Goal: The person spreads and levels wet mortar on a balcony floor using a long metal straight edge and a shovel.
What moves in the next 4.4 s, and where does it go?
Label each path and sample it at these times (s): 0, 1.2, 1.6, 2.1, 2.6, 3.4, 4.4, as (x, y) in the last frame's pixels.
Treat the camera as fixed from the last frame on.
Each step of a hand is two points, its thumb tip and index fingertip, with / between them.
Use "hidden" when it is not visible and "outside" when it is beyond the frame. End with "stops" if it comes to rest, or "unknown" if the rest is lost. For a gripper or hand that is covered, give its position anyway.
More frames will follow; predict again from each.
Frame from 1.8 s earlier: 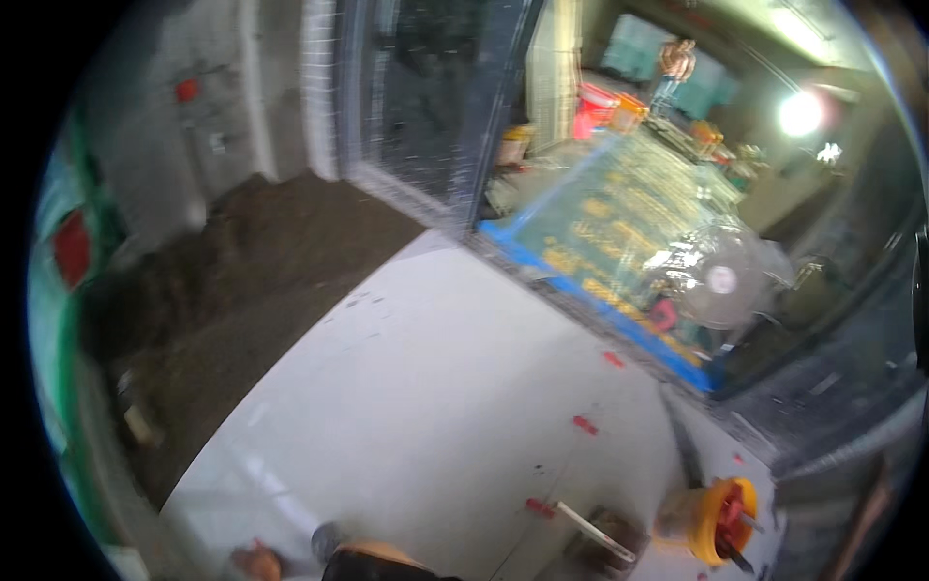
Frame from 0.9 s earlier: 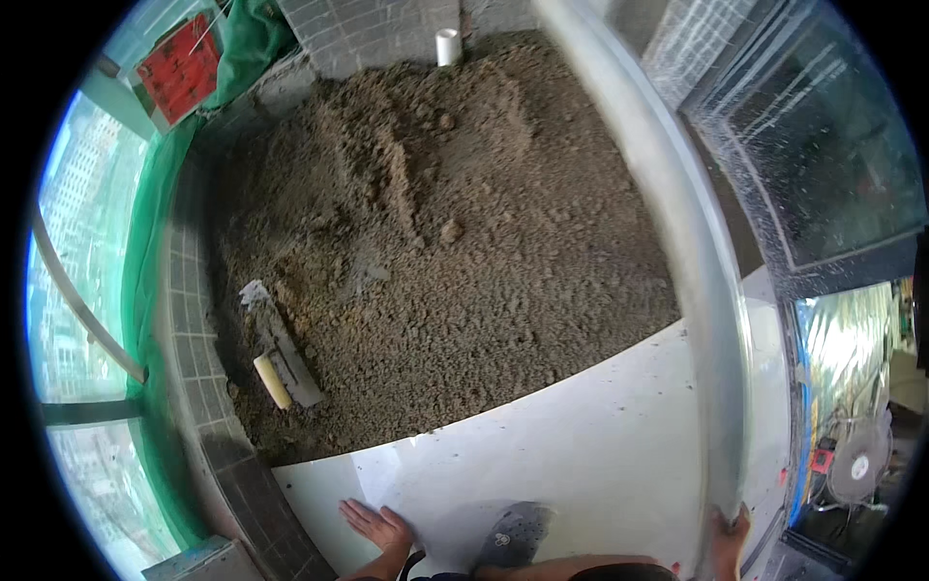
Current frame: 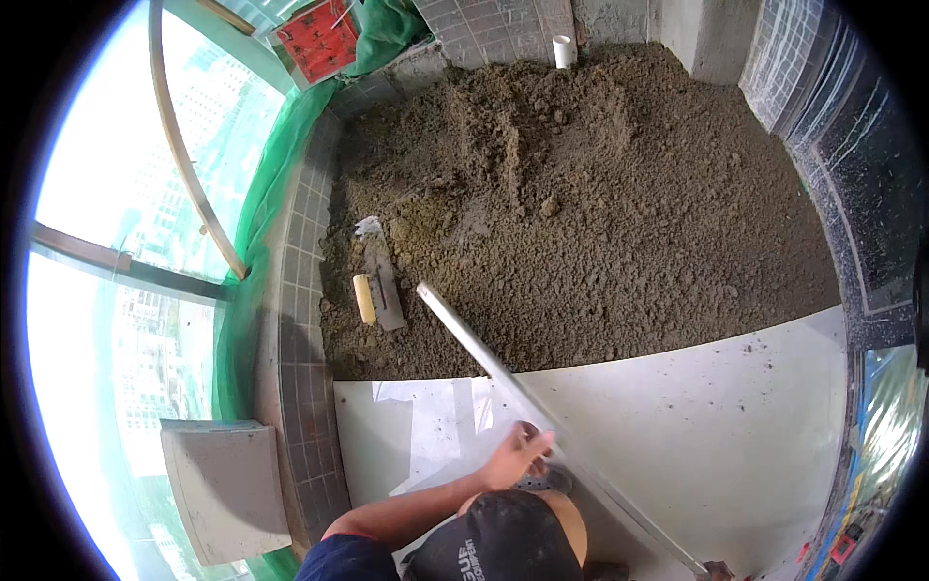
long metal straight edge: (549, 433) (637, 359) (667, 337) (745, 353) (773, 433) (676, 296) (782, 312)
left hand: (541, 435)/(533, 430) (660, 369)/(628, 357) (693, 374)/(659, 346) (756, 403)/(737, 362) (760, 494)/(768, 439) (697, 328)/(693, 316) (795, 326)/(791, 310)
right hand: (704, 575)/(704, 566) (678, 569)/(689, 555) (650, 568)/(656, 562) (653, 577)/(656, 580) outside (654, 543)/(665, 537) (712, 542)/(724, 536)

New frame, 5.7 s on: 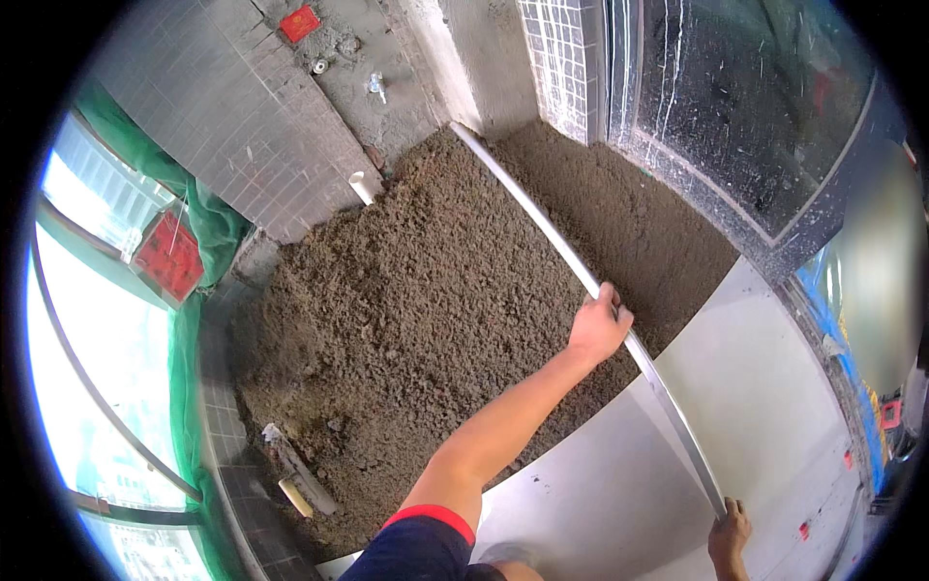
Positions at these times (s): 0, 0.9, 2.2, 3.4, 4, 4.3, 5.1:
long metal straight edge: (607, 302) (571, 291) (588, 276) (510, 393) (503, 455) (580, 413) (647, 375)
left hand: (621, 310)/(608, 299) (593, 292)/(579, 291) (591, 264)/(581, 260) (553, 412)/(540, 411) (549, 479)/(540, 476) (626, 463)/(614, 455) (677, 401)/(668, 395)
right hand: (722, 522)/(727, 502) (727, 472)/(726, 452) (703, 474)/(708, 443) (705, 546)/(703, 527) outside/(687, 569) outside outside/(704, 570)

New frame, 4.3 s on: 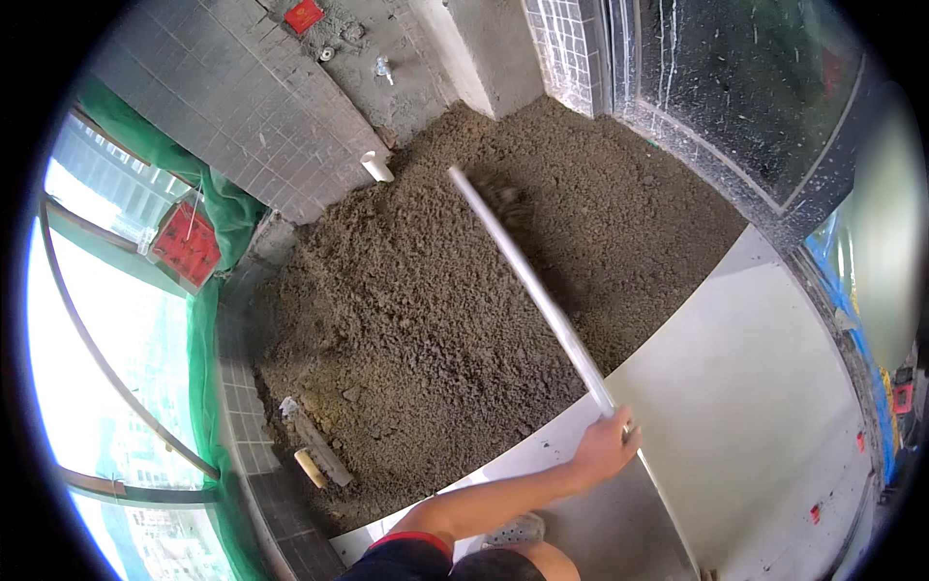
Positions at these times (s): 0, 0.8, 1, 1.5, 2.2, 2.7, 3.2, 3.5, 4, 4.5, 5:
long metal straight edge: (592, 381) (659, 342) (676, 348) (693, 362) (711, 388) (735, 399) (737, 390) (702, 332) (635, 350) (695, 326) (614, 347)
left hand: (636, 429)/(625, 421) (687, 367)/(679, 361) (711, 388)/(701, 379) (728, 446)/(721, 432) (737, 490)/(735, 473) (743, 517)/(743, 499) (752, 480)/(748, 464) (728, 383)/(719, 371) (682, 409)/(671, 397) (727, 374)/(717, 362) (680, 402)/(666, 389)
right hand: outside/(703, 562) (707, 568)/(714, 550) (705, 580)/(711, 567) outside outside outside outside outside/(705, 568) (703, 577)/(705, 567) (722, 573)/(727, 557) (735, 561)/(741, 543)

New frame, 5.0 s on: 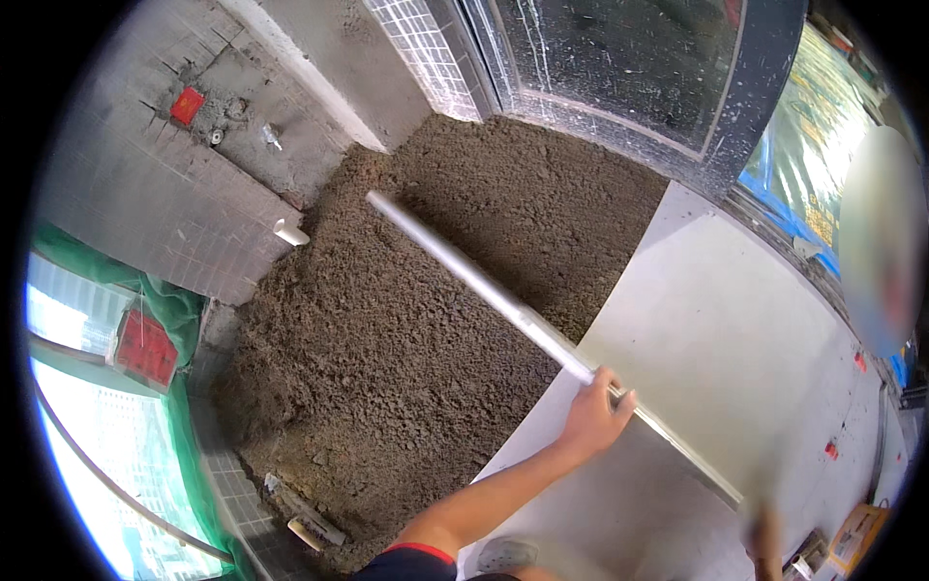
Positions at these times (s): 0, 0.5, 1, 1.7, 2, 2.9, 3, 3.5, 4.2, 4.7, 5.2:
long metal straight edge: (560, 352) (595, 337) (651, 290) (671, 289) (654, 286) (465, 418) (466, 423) (431, 336) (478, 465) (429, 502) (522, 459)
left hand: (636, 395)/(619, 385) (666, 389)/(649, 376) (694, 328)/(677, 314) (710, 323)/(697, 311) (696, 321)/(680, 308) (509, 448)/(497, 447) (517, 456)/(504, 455) (435, 332)/(429, 332) (553, 499)/(547, 492) (413, 481)/(402, 480) (577, 496)/(558, 483)
right hand: (758, 524)/(759, 505) (759, 532)/(763, 514) (764, 517)/(763, 500) (773, 518)/(773, 495) (768, 512)/(766, 496) (704, 534)/(695, 518) (709, 537)/(700, 520) (659, 462)/(648, 440) (761, 509)/(750, 500) (704, 546)/(695, 535) (762, 572)/(760, 557)

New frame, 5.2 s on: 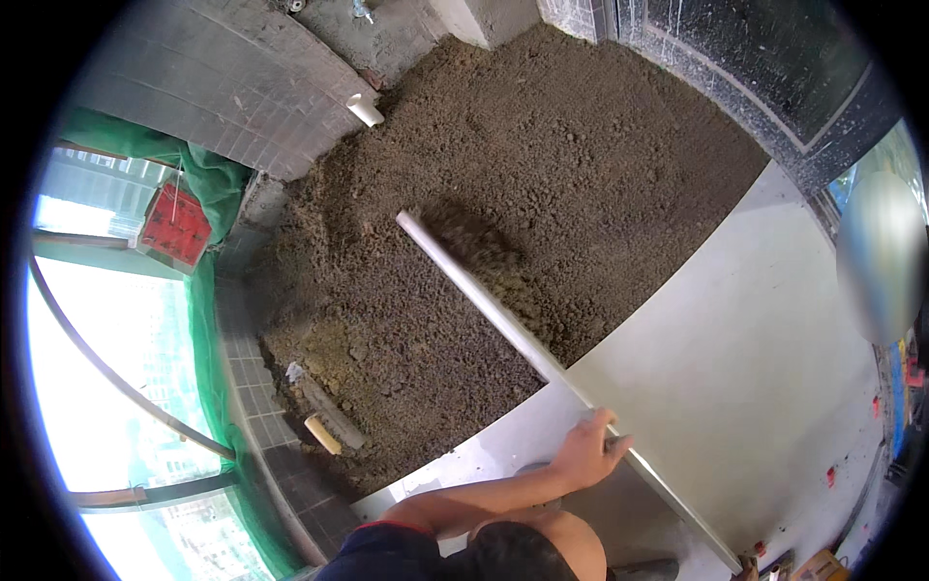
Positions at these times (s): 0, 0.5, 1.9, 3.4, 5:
long metal straight edge: (566, 386) (580, 363) (729, 323) (787, 394) (718, 266)
left hand: (629, 436)/(612, 419) (637, 411)/(616, 383) (758, 369)/(749, 337) (785, 484)/(795, 451) (733, 262)/(718, 243)
right hand: (739, 570)/(741, 554) (722, 572)/(729, 561) (697, 573)/(701, 573) outside (745, 521)/(750, 511)

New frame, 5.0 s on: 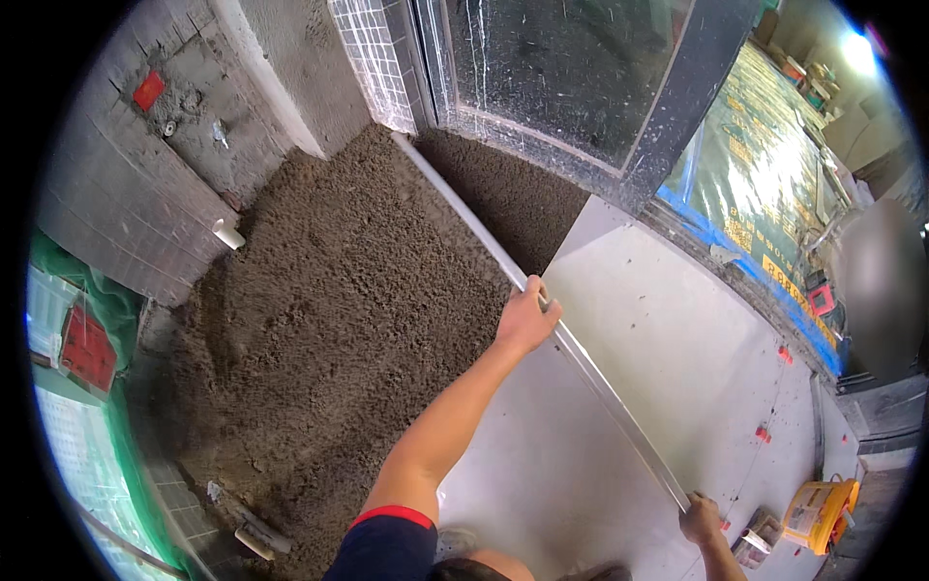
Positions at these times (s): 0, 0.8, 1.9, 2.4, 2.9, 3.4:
long metal straight edge: (549, 312) (433, 405) (416, 342) (352, 478) (338, 367) (335, 444)
left hand: (555, 306)/(538, 294) (426, 388)/(419, 382) (443, 356)/(430, 354) (383, 476)/(376, 479) (341, 358)/(336, 357) (350, 434)/(346, 436)
right hand: (684, 510)/(684, 501) (652, 525)/(646, 513) (632, 489)/(630, 475) (612, 525)/(603, 518) (557, 490)/(553, 471) (601, 465)/(589, 455)

